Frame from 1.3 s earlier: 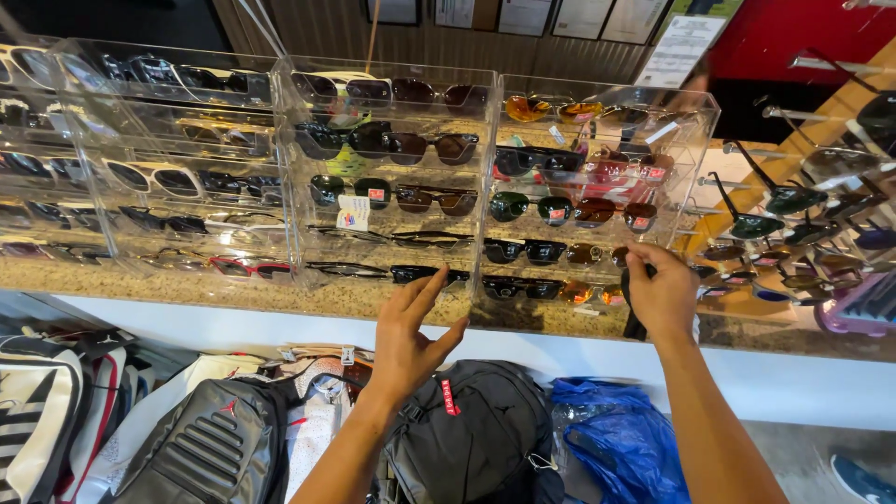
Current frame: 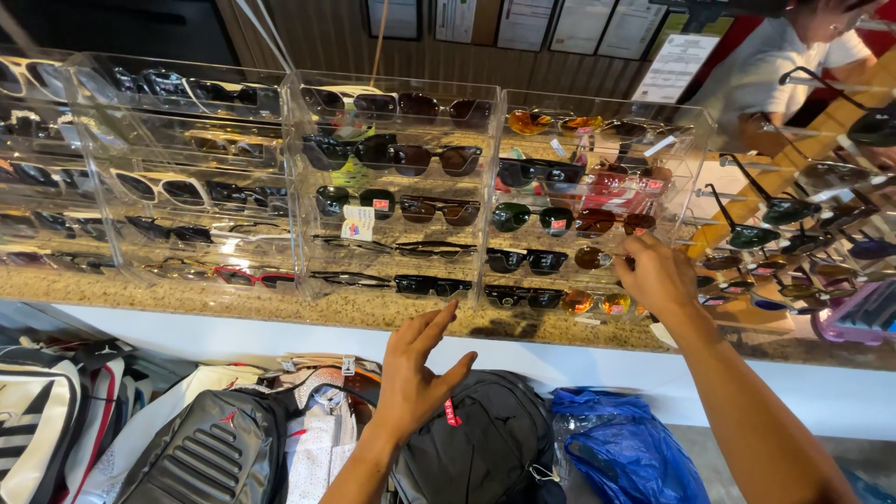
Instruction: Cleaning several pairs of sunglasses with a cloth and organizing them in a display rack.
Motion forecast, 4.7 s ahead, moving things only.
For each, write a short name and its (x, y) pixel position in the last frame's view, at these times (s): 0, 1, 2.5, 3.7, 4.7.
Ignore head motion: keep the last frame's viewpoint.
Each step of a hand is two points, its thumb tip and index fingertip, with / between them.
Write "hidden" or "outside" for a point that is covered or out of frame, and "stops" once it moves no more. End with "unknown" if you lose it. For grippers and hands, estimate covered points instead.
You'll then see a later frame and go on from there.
brown aviator sunglasses: (610, 259) (465, 293) (305, 304) (382, 329) (358, 315)
black cleaning cloth: hidden (530, 322) (485, 385) (398, 327) (387, 323)
left hand: (472, 358)/(455, 300) (480, 326)/(476, 301) (302, 307)/(300, 293) (387, 341)/(378, 308) (356, 342)/(345, 313)
right hand: (621, 260)/(624, 248) (489, 304)/(493, 296) (505, 380)/(489, 379) (390, 375)/(369, 323) (387, 351)/(368, 299)

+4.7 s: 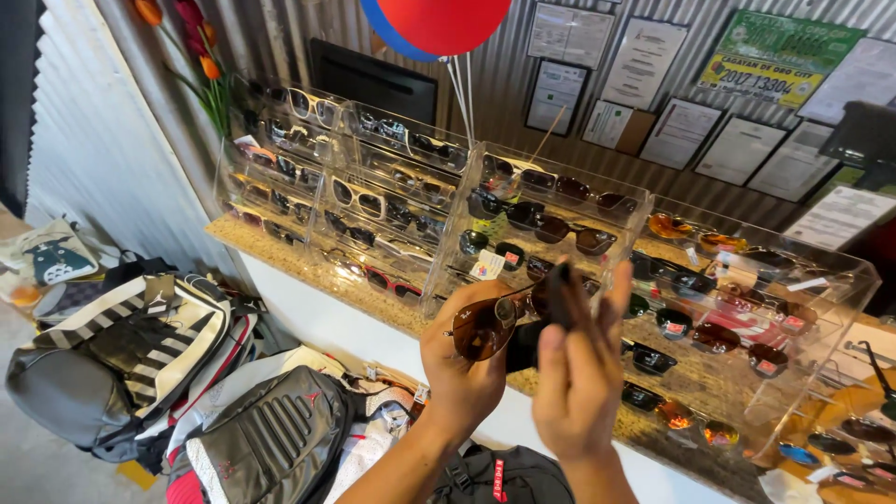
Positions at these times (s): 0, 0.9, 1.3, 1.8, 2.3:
brown aviator sunglasses: (518, 311) (507, 332) (509, 337) (454, 314) (483, 333)
black cleaning cloth: (549, 316) (493, 340) (487, 342) (530, 391) (560, 424)
left hand: (514, 328)/(516, 302) (506, 340)/(500, 299) (505, 341)/(499, 299) (456, 319)/(457, 303) (485, 339)/(487, 322)
right hand: (544, 335)/(539, 295) (474, 371)/(465, 326) (485, 379)/(476, 334) unknown

